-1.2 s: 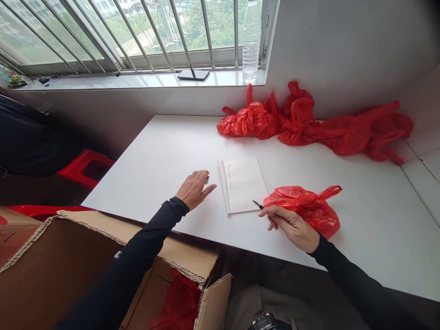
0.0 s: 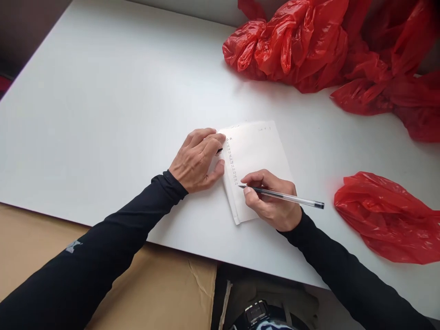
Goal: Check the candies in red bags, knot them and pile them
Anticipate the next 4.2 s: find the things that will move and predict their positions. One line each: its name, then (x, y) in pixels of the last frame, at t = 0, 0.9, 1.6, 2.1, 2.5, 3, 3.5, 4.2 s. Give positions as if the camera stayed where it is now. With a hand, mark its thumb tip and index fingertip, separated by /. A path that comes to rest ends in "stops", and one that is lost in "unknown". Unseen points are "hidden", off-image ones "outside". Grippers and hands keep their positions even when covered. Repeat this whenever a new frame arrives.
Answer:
clear pen with black grip: (283, 196) (281, 193) (282, 192) (285, 192) (283, 192) (324, 183) outside outside
black pen cap: (219, 150) (220, 150) (220, 148) (220, 148) (220, 147) (213, 144) (306, 242) outside
left hand: (219, 163)/(222, 156) (221, 160)/(224, 155) (221, 160)/(223, 156) (221, 160)/(223, 154) (221, 159)/(223, 154) (208, 149)/(219, 144) (285, 241)/(311, 242) (420, 269)/outside
right hand: (251, 192)/(246, 188) (250, 192)/(245, 191) (251, 191)/(245, 191) (254, 191)/(248, 191) (252, 193)/(247, 192) (290, 172)/(285, 170) outside/(376, 241) outside

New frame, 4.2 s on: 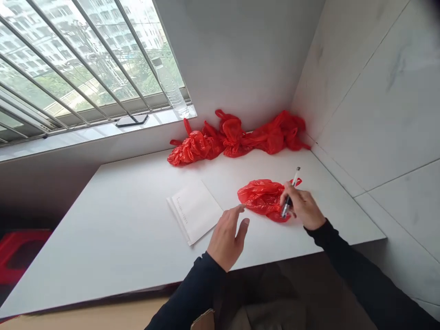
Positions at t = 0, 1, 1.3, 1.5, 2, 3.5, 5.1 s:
clear pen with black grip: (291, 192) (312, 184) stops
black pen cap: (285, 210) (304, 196) (309, 193) stops
red plastic candy bag: (264, 199) (268, 211) (263, 214) (255, 214) (261, 219) (265, 221) (266, 223)
left hand: (246, 221)/(250, 207) (239, 214)/(248, 206) (229, 216)/(231, 209) (235, 207)/(230, 202) (241, 209)/(246, 217) (239, 219)/(246, 235) (236, 222)/(241, 239)
right hand: (285, 184)/(279, 205) (289, 194)/(288, 197) (315, 215)/(327, 197) (270, 221)/(264, 224) (274, 214)/(265, 202) (280, 211)/(277, 203) (289, 216)/(285, 206)

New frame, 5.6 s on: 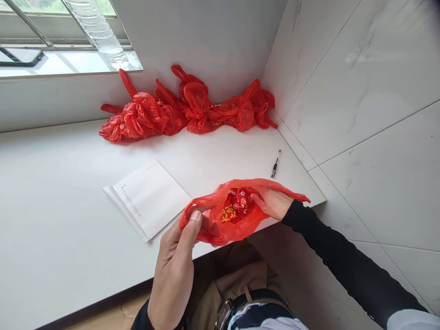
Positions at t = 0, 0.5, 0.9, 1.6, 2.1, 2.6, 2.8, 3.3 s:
red plastic candy bag: (234, 212) (236, 211) (235, 210) (235, 209) (233, 213) (233, 219) (236, 221) (249, 219)
left hand: (201, 214)/(208, 231) (202, 212)/(210, 230) (201, 211)/(213, 223) (198, 210)/(208, 230) (193, 217)/(209, 221) (190, 230)/(204, 224) (204, 235)/(208, 221) (199, 253)/(208, 248)

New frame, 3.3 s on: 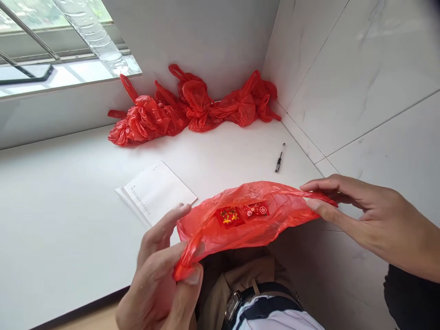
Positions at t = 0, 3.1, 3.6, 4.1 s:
red plastic candy bag: (140, 123) (140, 123) (140, 123) (147, 146)

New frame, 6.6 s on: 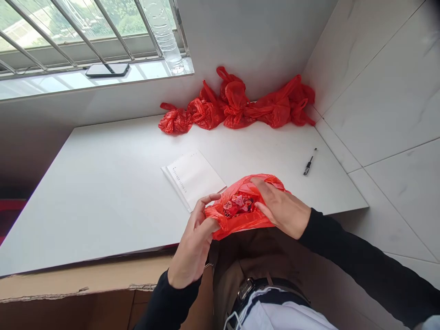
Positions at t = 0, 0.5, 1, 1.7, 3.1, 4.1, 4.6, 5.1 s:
red plastic candy bag: (242, 206) (230, 212) (226, 213) (229, 211) (219, 214) (222, 217) (226, 219) (227, 217)
left hand: (222, 216)/(220, 198) (201, 204)/(208, 202) (200, 207)/(207, 206) (196, 206)/(203, 207) (194, 200)/(202, 193) (196, 201)/(204, 190) (200, 205)/(209, 201) (199, 203)/(206, 191)
right hand: (258, 204)/(247, 184) (238, 201)/(237, 205) (233, 199)/(229, 201) (249, 194)/(249, 202) (225, 215)/(226, 212) (232, 208)/(226, 210) (245, 217)/(244, 220) (242, 208)/(238, 208)

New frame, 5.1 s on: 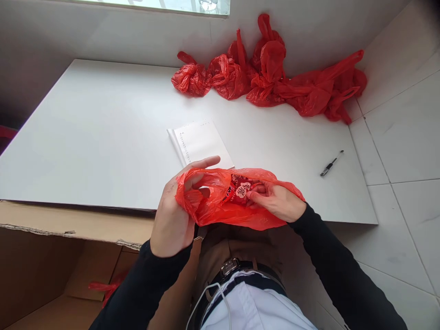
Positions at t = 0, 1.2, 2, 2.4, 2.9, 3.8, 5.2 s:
left hand: (210, 171)/(219, 160) (208, 171)/(216, 158) (189, 169)/(197, 174) (190, 167)/(198, 164) (191, 163)/(198, 165) (194, 164)/(202, 167) unknown
right hand: (247, 191)/(242, 190) (239, 179)/(239, 184) (245, 187)/(243, 181) (247, 189)/(250, 185) (251, 191)/(248, 188) (247, 187)/(246, 187) (269, 202)/(253, 185)

